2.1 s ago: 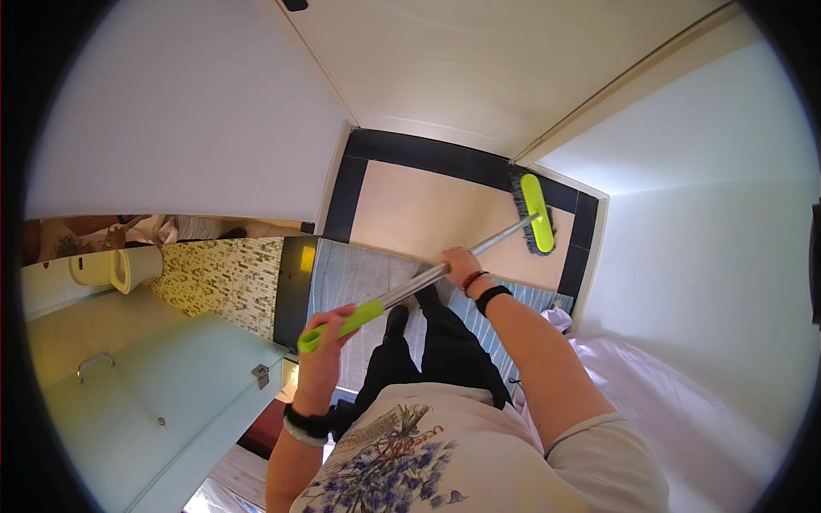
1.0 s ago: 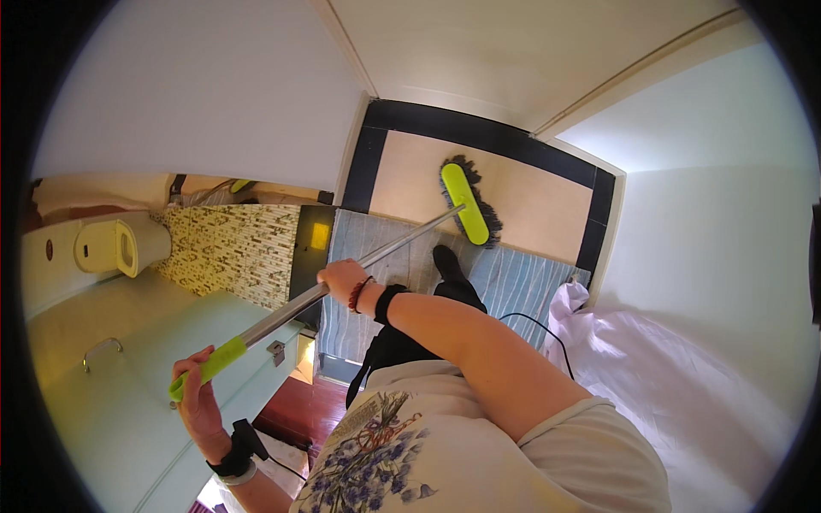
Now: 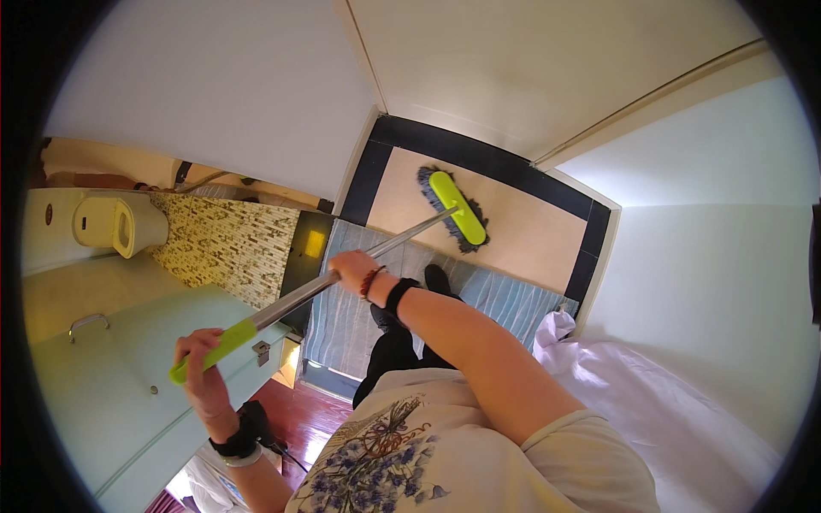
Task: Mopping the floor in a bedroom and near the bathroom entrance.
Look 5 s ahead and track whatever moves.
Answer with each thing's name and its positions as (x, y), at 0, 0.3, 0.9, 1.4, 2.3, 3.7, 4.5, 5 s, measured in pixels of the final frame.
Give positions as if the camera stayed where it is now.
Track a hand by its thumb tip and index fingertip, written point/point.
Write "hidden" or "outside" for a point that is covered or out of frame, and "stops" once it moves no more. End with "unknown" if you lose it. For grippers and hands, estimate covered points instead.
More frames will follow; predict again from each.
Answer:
lime green mop with metal handle: (391, 244) (483, 231) (496, 250) (409, 223) (328, 267) (286, 408) (236, 386) (221, 426)
left hand: (202, 351)/(209, 352) (332, 286)/(335, 286) (449, 270)/(452, 265) (279, 336)/(279, 331) (315, 430)/(301, 421) outside (217, 492)/(225, 495) outside
right hand: (342, 275)/(341, 273) (439, 246)/(442, 243) (511, 250)/(510, 243) (390, 245)/(389, 242) (358, 281)/(353, 281) (326, 395)/(325, 392) (276, 380)/(275, 376) (265, 425)/(264, 422)

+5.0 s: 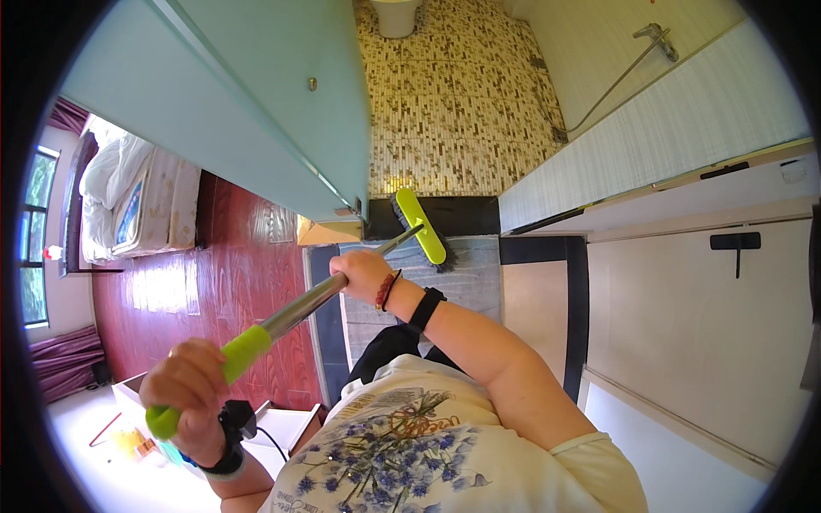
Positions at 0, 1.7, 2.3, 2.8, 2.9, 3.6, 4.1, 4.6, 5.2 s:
lime green mop with metal handle: (382, 250) (450, 315) (451, 307) (446, 311) (436, 340) (440, 302) (417, 355) (425, 359) (419, 297)
left hand: (202, 409)/(204, 405) (430, 470)/(418, 458) (442, 451)/(425, 441) (441, 475)/(427, 462) (442, 498)/(427, 488) (453, 445)/(441, 434) (450, 505)/(438, 496) (461, 503)/(449, 491) (448, 432)/(433, 420)
right hand: (340, 278)/(345, 275) (424, 355)/(424, 361) (432, 335)/(434, 340) (426, 358)/(426, 365) (420, 391)/(419, 390) (428, 330)/(430, 338) (413, 399)/(416, 402) (424, 401)/(428, 401) (417, 313)/(421, 326)

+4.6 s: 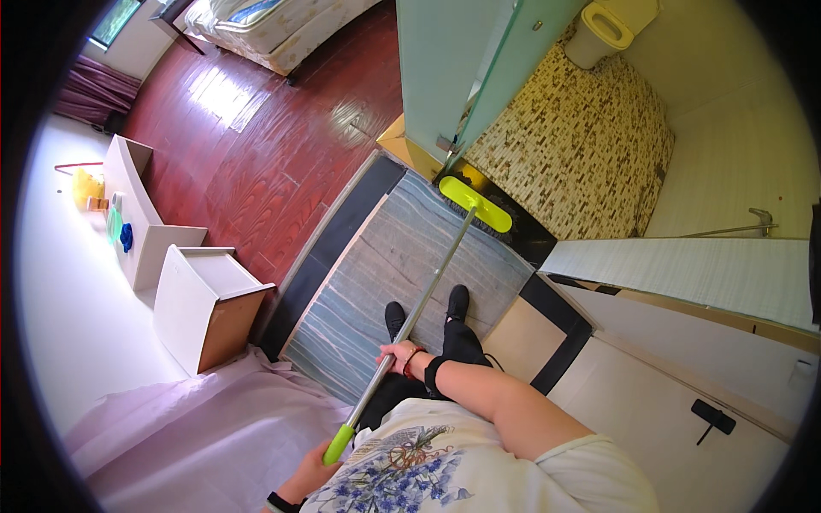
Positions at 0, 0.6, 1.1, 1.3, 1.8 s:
lime green mop with metal handle: (419, 308) (462, 251) (425, 299) (455, 256) (442, 309)
left hand: (349, 464)/(345, 444) (395, 386)/(389, 365) (353, 450)/(350, 433) (379, 403)/(376, 381) (349, 452)/(348, 430)
right hand: (383, 346)/(385, 349) (440, 266)/(435, 279) (385, 342)/(383, 348) (416, 293)/(415, 296) (393, 351)/(394, 348)

